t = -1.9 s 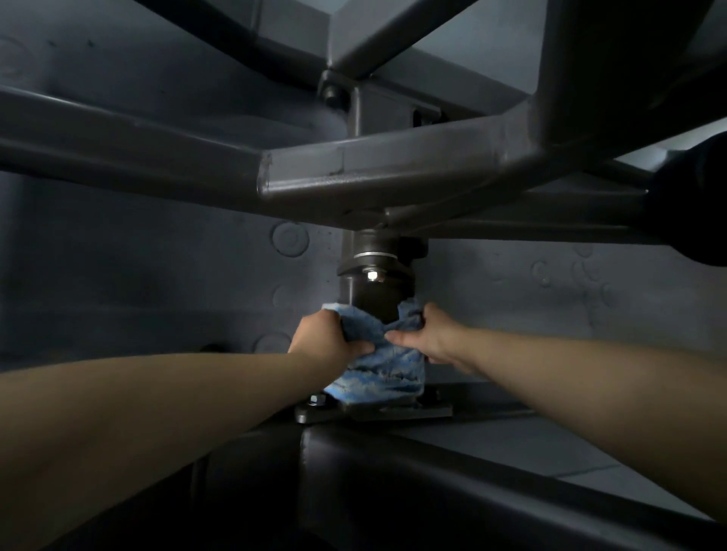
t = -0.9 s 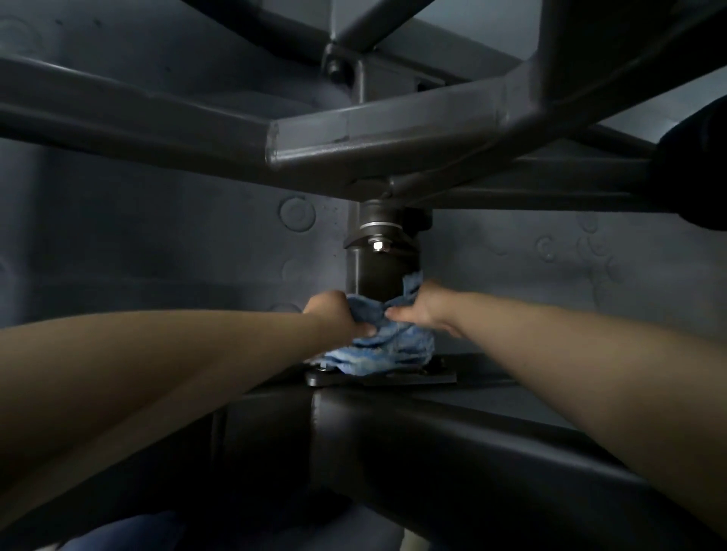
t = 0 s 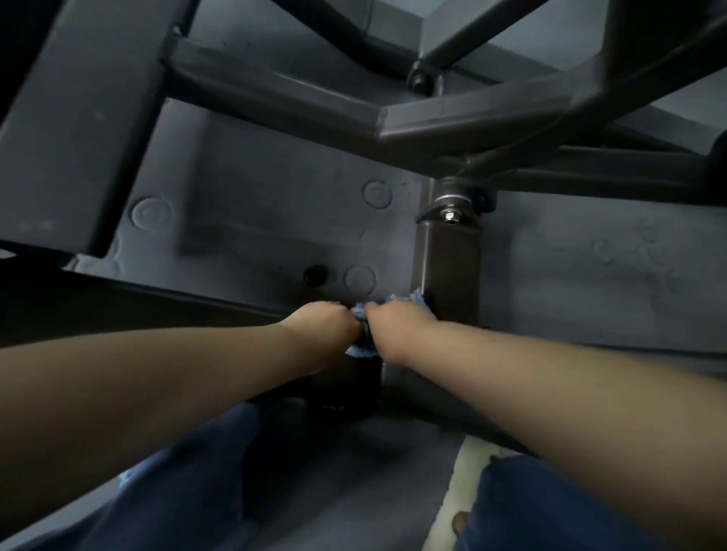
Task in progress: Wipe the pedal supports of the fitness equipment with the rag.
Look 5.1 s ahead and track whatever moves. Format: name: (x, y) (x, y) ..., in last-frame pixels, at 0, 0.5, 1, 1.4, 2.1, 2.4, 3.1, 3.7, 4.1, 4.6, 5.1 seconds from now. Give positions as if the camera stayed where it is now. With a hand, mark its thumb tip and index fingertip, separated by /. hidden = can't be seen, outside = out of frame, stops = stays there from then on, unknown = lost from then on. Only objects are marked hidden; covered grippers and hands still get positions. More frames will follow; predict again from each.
blue wavy-patterned rag: (369, 322) (347, 366) (310, 344) (317, 359) (363, 354) (427, 355) (565, 432) (545, 403) (686, 427) outside outside
left hand: (344, 335)/(357, 328) (291, 421)/(289, 411) (299, 388)/(279, 388) (292, 404)/(279, 400) (300, 427)/(310, 411) (314, 449)/(346, 413) (562, 479)/(591, 463) (537, 468)/(539, 379) (659, 473)/(684, 376) outside outside
right hand: (379, 331)/(372, 304) (346, 427)/(340, 411) (311, 327)/(318, 309) (318, 366)/(332, 316) (362, 396)/(358, 346) (420, 395)/(417, 343) (568, 469)/(617, 430) (531, 452)/(537, 413) (665, 495)/outside outside outside

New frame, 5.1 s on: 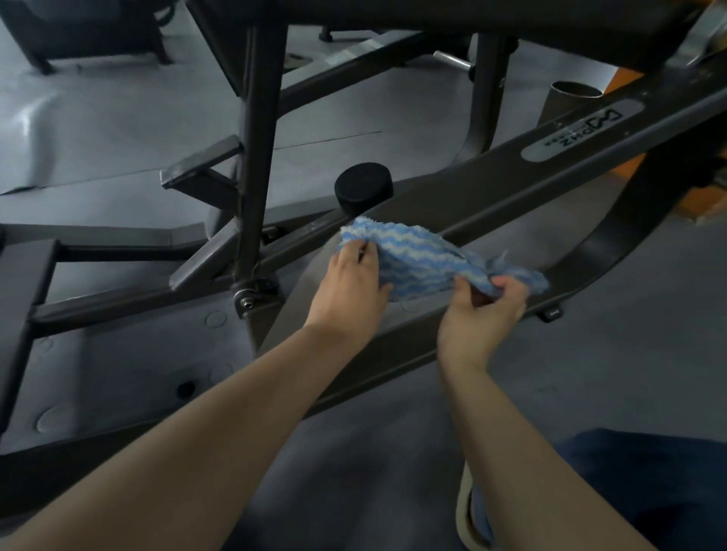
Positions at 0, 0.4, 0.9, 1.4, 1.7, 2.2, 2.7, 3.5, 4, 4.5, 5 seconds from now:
blue wavy-patterned rag: (420, 259) (388, 249) (424, 228) (491, 190) (405, 227) (391, 238) (501, 187) (594, 141) (650, 119) (627, 124) (718, 85)
left hand: (389, 273)/(367, 229) (399, 277)/(373, 215) (435, 247)/(416, 191) (488, 219)/(494, 157) (388, 266)/(398, 200) (388, 265)/(384, 204) (506, 209)/(509, 145) (600, 162)/(606, 102) (643, 142)/(641, 83) (620, 153)/(618, 93) (707, 107)/outside
right hand: (457, 282)/(484, 277) (390, 296)/(388, 304) (429, 260)/(418, 258) (494, 208)/(481, 200) (399, 258)/(385, 246) (389, 260)/(386, 245) (504, 202)/(491, 193) (599, 157)/(578, 154) (637, 128)/(635, 118) (615, 131)/(609, 124) outside/(689, 85)

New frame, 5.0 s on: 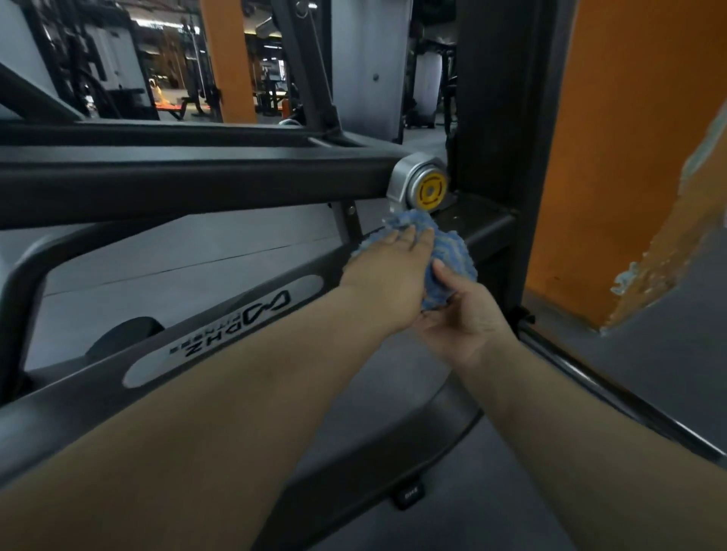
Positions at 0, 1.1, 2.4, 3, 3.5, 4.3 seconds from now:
blue wavy-patterned rag: (429, 252) (487, 219) (384, 284) (368, 275) (365, 254) (234, 328)
left hand: (425, 277)/(430, 210) (495, 250)/(492, 179) (374, 237)/(359, 209) (403, 264)/(382, 242) (401, 279)/(392, 236) (224, 328)/(248, 296)
right hand: (424, 264)/(410, 248) (496, 206)/(466, 221) (411, 305)/(408, 297) (410, 289)/(391, 288) (388, 297)/(385, 285) (297, 391)/(254, 376)

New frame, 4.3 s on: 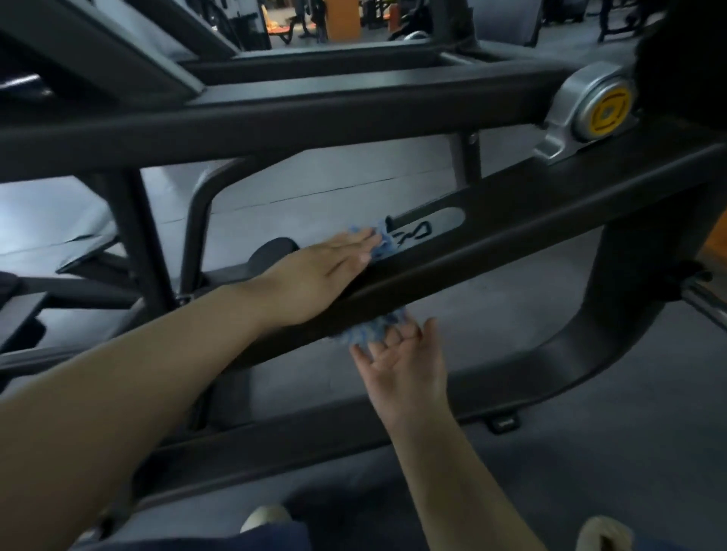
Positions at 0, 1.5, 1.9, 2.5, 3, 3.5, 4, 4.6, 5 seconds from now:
blue wavy-patterned rag: (373, 256) (252, 299) (161, 336) (115, 365) (94, 387) (98, 420) (98, 449) (98, 474) (102, 462)
left hand: (370, 254)/(386, 227) (233, 334)/(253, 294) (142, 372)/(163, 337) (89, 395)/(115, 368) (70, 421)/(96, 395) (86, 476)/(100, 431) (73, 520)/(99, 458) (88, 528)/(109, 481) (76, 506)/(106, 466)
right hand: (422, 317)/(384, 299) (271, 361)/(272, 333) (193, 404)/(195, 372) (153, 442)/(151, 395) (140, 466)/(136, 408) (139, 483)/(136, 439) (135, 515)/(123, 472) (135, 529)/(137, 476) (138, 534)/(142, 482)

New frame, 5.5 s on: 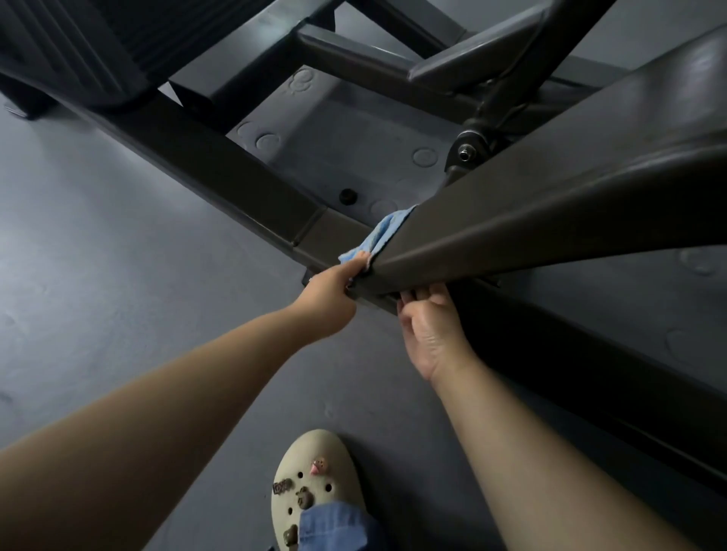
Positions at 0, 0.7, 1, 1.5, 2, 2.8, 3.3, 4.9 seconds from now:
blue wavy-patterned rag: (378, 239) (379, 237) (381, 234) (427, 311) (443, 295) (425, 298) (554, 365) (557, 370)
left hand: (336, 298)/(368, 250) (350, 294)/(371, 242) (382, 302)/(378, 247) (402, 343)/(406, 327) (424, 342)/(429, 323) (399, 314)/(406, 297) (495, 395)/(486, 368) (547, 382)/(531, 387)
right hand: (400, 323)/(403, 264) (401, 324)/(399, 273) (401, 344)/(400, 285) (455, 359)/(455, 313) (431, 328)/(431, 286) (439, 321)/(427, 312) (553, 400)/(562, 350) (541, 344)/(569, 303)

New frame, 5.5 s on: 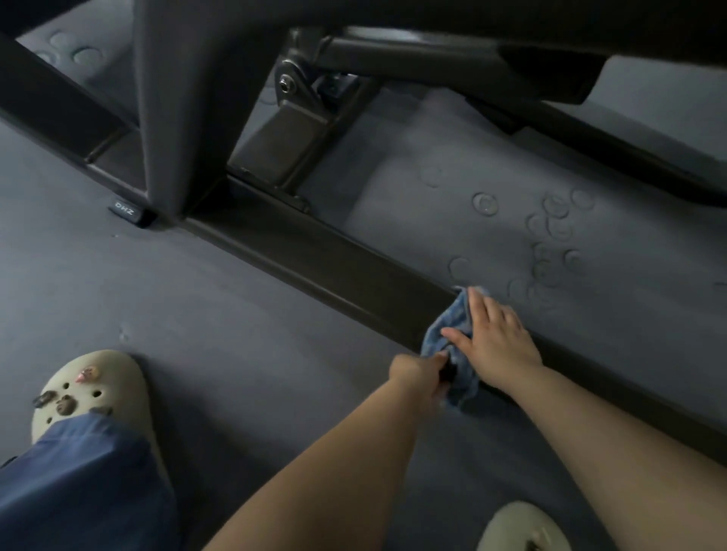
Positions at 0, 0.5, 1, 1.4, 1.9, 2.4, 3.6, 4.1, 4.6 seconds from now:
blue wavy-patterned rag: (452, 341) (428, 310) (544, 384) (515, 355) (616, 424) (616, 425) (473, 338) (431, 315) (556, 386)
left hand: (444, 353)/(438, 367) (382, 330)/(390, 318) (489, 400)/(497, 399) (477, 379)/(489, 352) (533, 448)/(559, 399) (612, 446)/(626, 391) unknown
right hand: (441, 325)/(473, 281) (386, 321)/(436, 274) (513, 413)/(552, 352) (483, 374)/(501, 349) (615, 450)/(615, 407) (573, 480)/(610, 418) (479, 379)/(469, 339) (449, 360)/(448, 315) (557, 434)/(580, 384)

